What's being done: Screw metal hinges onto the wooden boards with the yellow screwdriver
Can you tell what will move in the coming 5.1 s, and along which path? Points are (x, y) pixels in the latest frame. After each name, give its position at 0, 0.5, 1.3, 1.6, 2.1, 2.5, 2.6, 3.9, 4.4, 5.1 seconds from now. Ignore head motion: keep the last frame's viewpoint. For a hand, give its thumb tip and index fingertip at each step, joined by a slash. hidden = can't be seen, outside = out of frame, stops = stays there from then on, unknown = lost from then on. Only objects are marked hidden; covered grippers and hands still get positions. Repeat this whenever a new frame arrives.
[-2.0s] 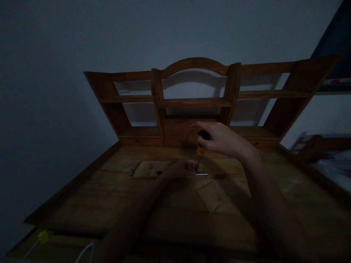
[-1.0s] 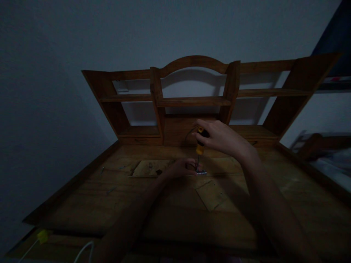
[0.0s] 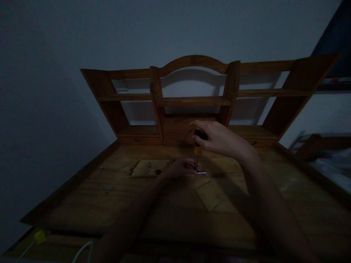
right hand: (196, 137)/(190, 128) (195, 139)/(189, 123) (197, 133)/(191, 119) (195, 133)/(198, 129) (194, 134)/(195, 133) (194, 136)/(188, 129) (193, 136)/(189, 129) (196, 136)/(190, 126) (197, 134)/(191, 123) (194, 136)/(190, 121)

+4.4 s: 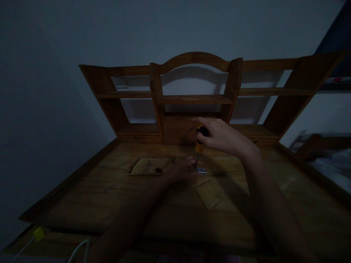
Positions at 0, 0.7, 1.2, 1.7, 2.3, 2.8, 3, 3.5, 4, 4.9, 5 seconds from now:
right hand: (198, 133)/(191, 121) (195, 134)/(191, 119) (200, 135)/(190, 121) (194, 135)/(189, 121) (193, 133)/(189, 121) (195, 135)/(187, 121) (195, 135)/(187, 122) (198, 135)/(188, 120) (196, 133)/(190, 122) (195, 130)/(199, 127) (195, 130)/(198, 125)

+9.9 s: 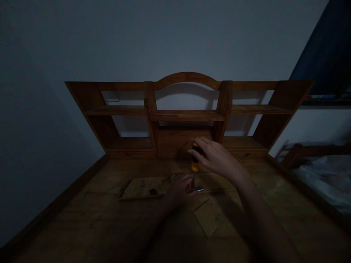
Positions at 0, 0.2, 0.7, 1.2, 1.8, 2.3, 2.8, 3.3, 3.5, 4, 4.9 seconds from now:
right hand: (191, 152)/(190, 143) (191, 152)/(194, 147) (188, 149)/(196, 147) (193, 155)/(187, 146) (193, 156)/(188, 140) (192, 155)/(188, 137) (192, 153)/(189, 139) (191, 153)/(192, 145) (195, 154)/(188, 140) (190, 154)/(194, 148) (191, 155)/(188, 140)

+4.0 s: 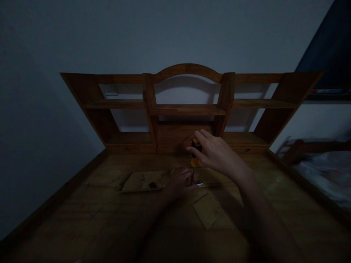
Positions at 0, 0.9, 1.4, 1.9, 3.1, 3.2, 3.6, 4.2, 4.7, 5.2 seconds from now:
yellow and black screwdriver: (195, 159) (193, 157) (193, 157) (192, 158) (193, 157) (194, 156) (194, 157) (195, 158) (212, 142) (235, 137)
left hand: (199, 186)/(193, 182) (199, 186)/(193, 181) (199, 186)/(194, 182) (200, 187)/(194, 181) (200, 187)/(192, 182) (200, 186)/(192, 182) (198, 186)/(191, 182) (198, 185)/(191, 182) (198, 186)/(193, 181) (194, 180)/(189, 185)
right hand: (190, 148)/(193, 142) (190, 149)/(188, 133) (190, 147)/(193, 142) (193, 150)/(191, 140) (194, 147)/(187, 135) (193, 147)/(189, 137) (188, 147)/(192, 140) (191, 148)/(193, 136) (212, 129)/(215, 114) (234, 120)/(239, 106)

